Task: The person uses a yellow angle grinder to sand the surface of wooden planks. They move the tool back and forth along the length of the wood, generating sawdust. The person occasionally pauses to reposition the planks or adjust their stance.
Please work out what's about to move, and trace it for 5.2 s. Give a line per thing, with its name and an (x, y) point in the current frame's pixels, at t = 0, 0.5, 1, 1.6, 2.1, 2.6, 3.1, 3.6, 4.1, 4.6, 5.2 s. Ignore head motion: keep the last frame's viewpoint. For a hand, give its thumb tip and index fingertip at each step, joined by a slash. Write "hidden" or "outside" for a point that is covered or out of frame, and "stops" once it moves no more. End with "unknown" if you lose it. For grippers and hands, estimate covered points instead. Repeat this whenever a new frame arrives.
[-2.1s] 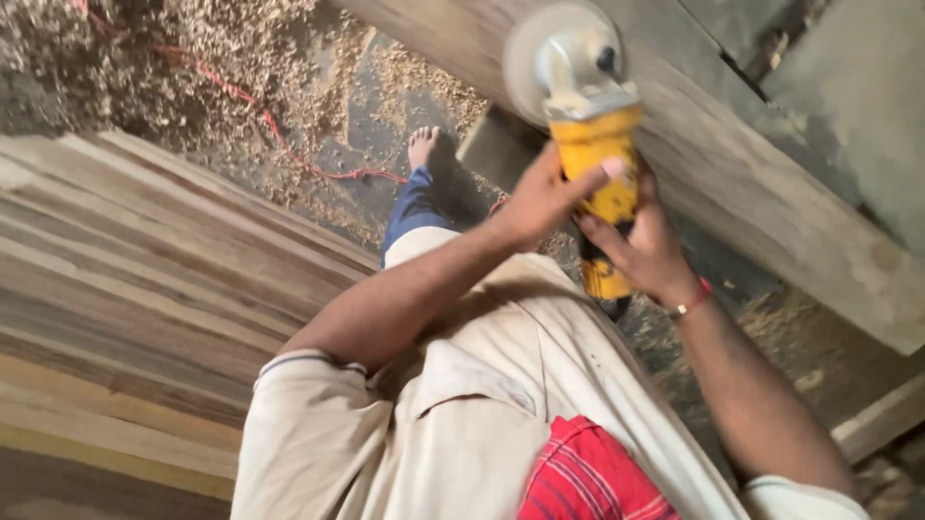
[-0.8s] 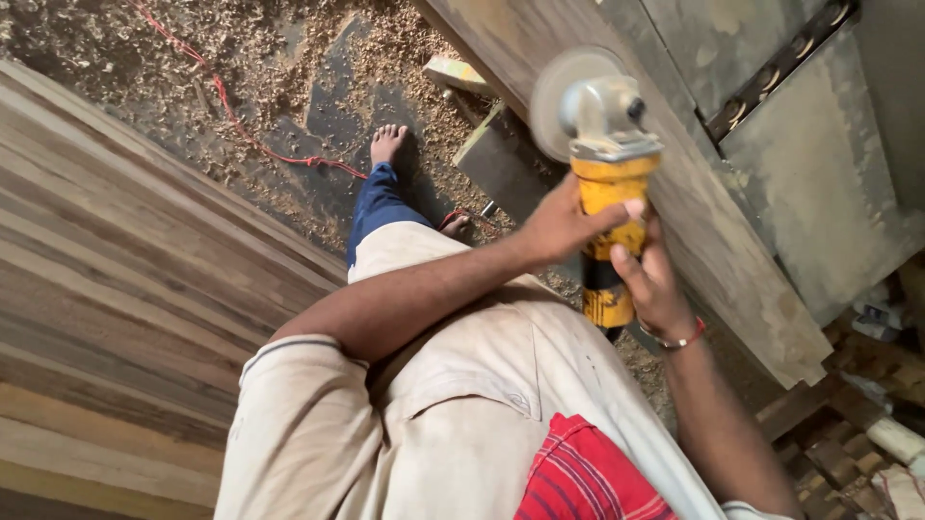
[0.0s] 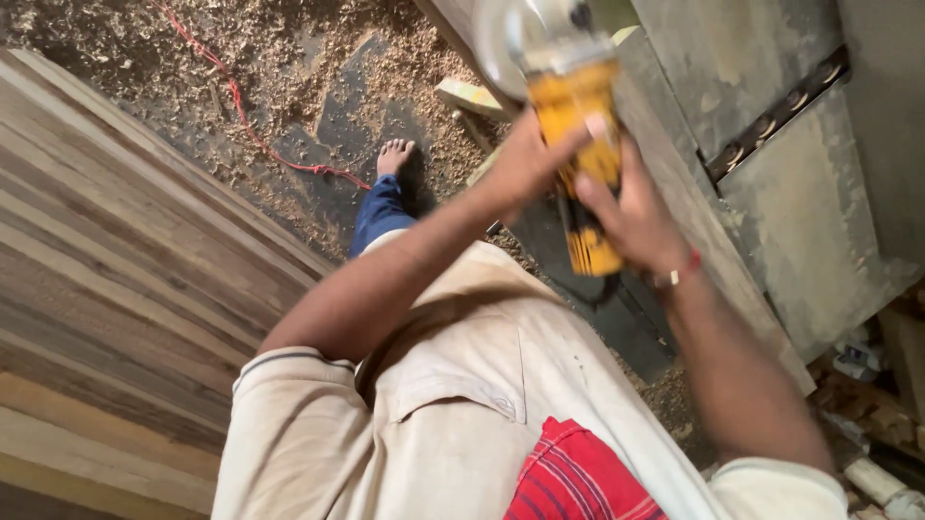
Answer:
left hand: (596, 126)/(602, 109) (593, 160)/(595, 137) (627, 205)/(628, 171) outside (578, 155)/(585, 135) (624, 205)/(625, 179) outside (644, 245)/(647, 231) (752, 387)/(743, 372) (767, 453)/(743, 424) (679, 283)/(676, 257)
right hand: (582, 181)/(603, 118) (582, 211)/(603, 149) (606, 250)/(627, 194) (458, 13)/outside (562, 200)/(587, 143) (595, 245)/(620, 193) (443, 53)/outside (618, 279)/(649, 230) (736, 407)/(749, 372) (755, 460)/(758, 428) (656, 314)/(683, 264)

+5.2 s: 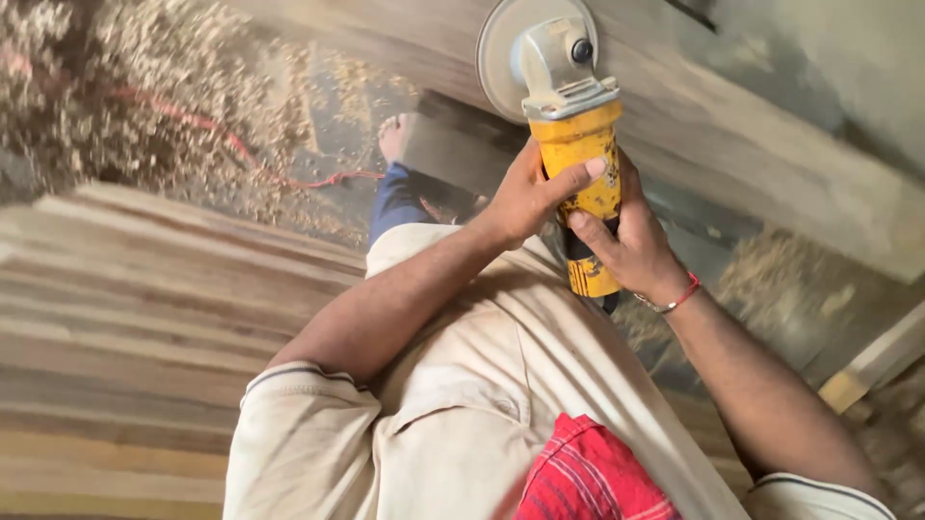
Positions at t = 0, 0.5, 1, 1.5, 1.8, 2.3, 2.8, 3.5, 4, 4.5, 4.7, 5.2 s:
left hand: (592, 169)/(593, 135) outside (483, 119)/(493, 93) (658, 197)/(667, 174) (776, 236)/(781, 216) (897, 263)/(864, 233) (660, 134)/(654, 99) (452, 122)/(457, 80) (592, 205)/(581, 159) unknown
right hand: (575, 217)/(600, 141) (273, 72)/outside (481, 176)/(504, 97) (633, 236)/(659, 161) (742, 265)/(767, 205) (858, 280)/(864, 236) (631, 185)/(652, 121) (460, 170)/(462, 85) (703, 212)/(702, 184) (727, 225)/(722, 200) (629, 155)/(640, 106) (292, 17)/outside

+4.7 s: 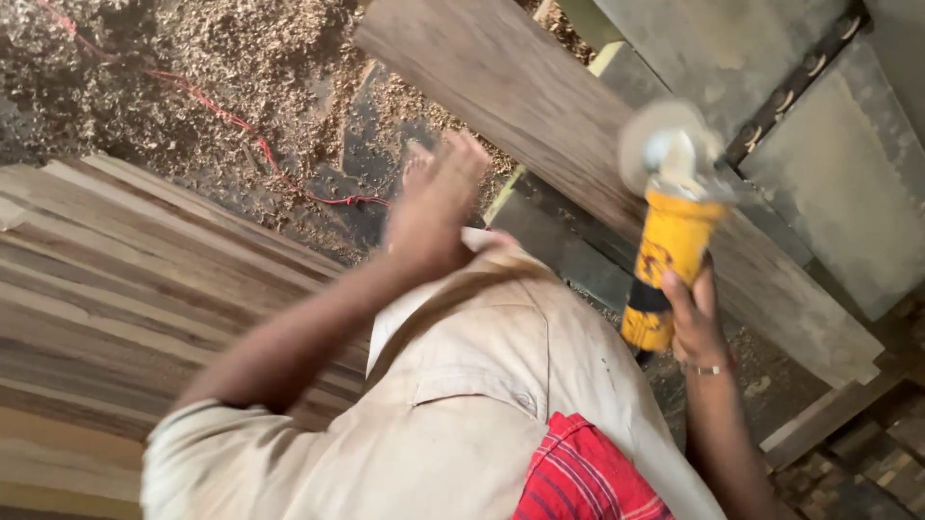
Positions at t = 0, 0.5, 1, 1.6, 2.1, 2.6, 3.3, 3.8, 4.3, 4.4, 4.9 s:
left hand: (498, 234)/(466, 143) (430, 51)/(441, 49) (595, 241)/(598, 225) (761, 412)/(725, 389) (816, 471)/(772, 453) (793, 397)/(761, 380) (803, 406)/(778, 390) (784, 406)/(757, 388) (790, 414)/(774, 395) (794, 411)/(781, 388) (769, 354)/(746, 323)
right hand: (666, 275)/(678, 236) (440, 112)/(464, 41) (583, 275)/(608, 211) (737, 426)/(754, 388) (801, 476)/(790, 446) (786, 428)/(785, 401) (782, 429)/(775, 407) (755, 431)/(775, 411) (790, 438)/(790, 412) (780, 434)/(785, 406) (752, 390)/(779, 350)

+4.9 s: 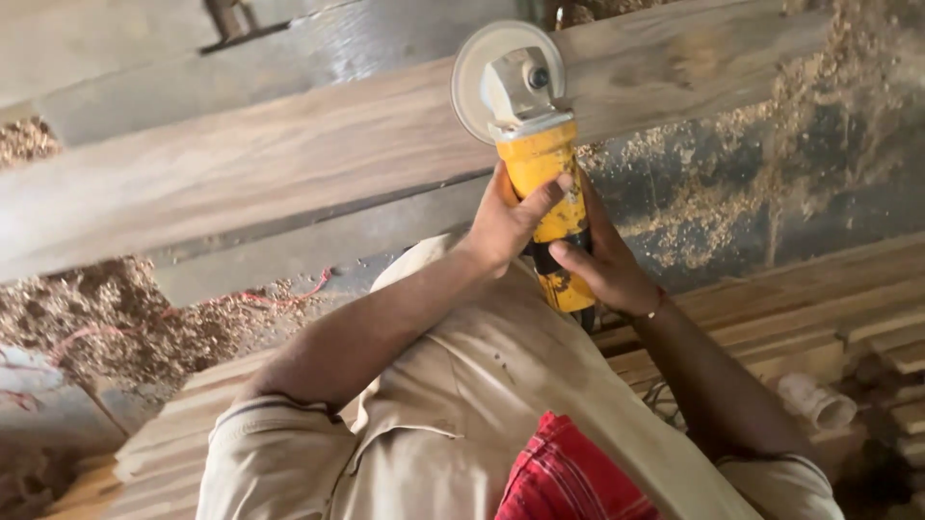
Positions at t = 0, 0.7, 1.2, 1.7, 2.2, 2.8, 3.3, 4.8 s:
left hand: (560, 181)/(543, 154) (384, 116)/(397, 101) (811, 112)/(772, 98) (631, 121)/(610, 100) (379, 135)/(378, 119) (584, 139)/(585, 117) (776, 130)/(735, 108) (282, 139)/(302, 120)
right hand: (551, 245)/(568, 164) (413, 189)/(410, 100) (787, 173)/(800, 104) (619, 190)/(634, 114) (393, 206)/(389, 121) (570, 202)/(576, 125) (735, 194)/(753, 124) (331, 204)/(320, 118)

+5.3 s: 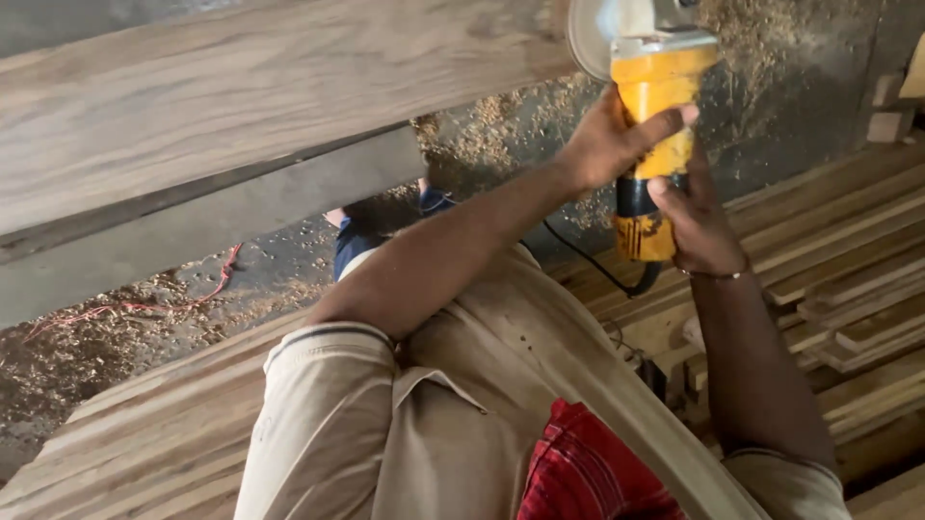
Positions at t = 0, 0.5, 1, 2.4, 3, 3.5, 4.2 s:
left hand: (686, 119)/(663, 102) (627, 176)/(607, 139) (614, 144)/(591, 124) (304, 88)/(327, 53) outside outside (149, 147)/outside
right hand: (647, 184)/(652, 114) (619, 234)/(623, 152) (610, 212)/(612, 134) (366, 163)/(334, 74) outside (42, 322)/outside (577, 200)/(595, 129)

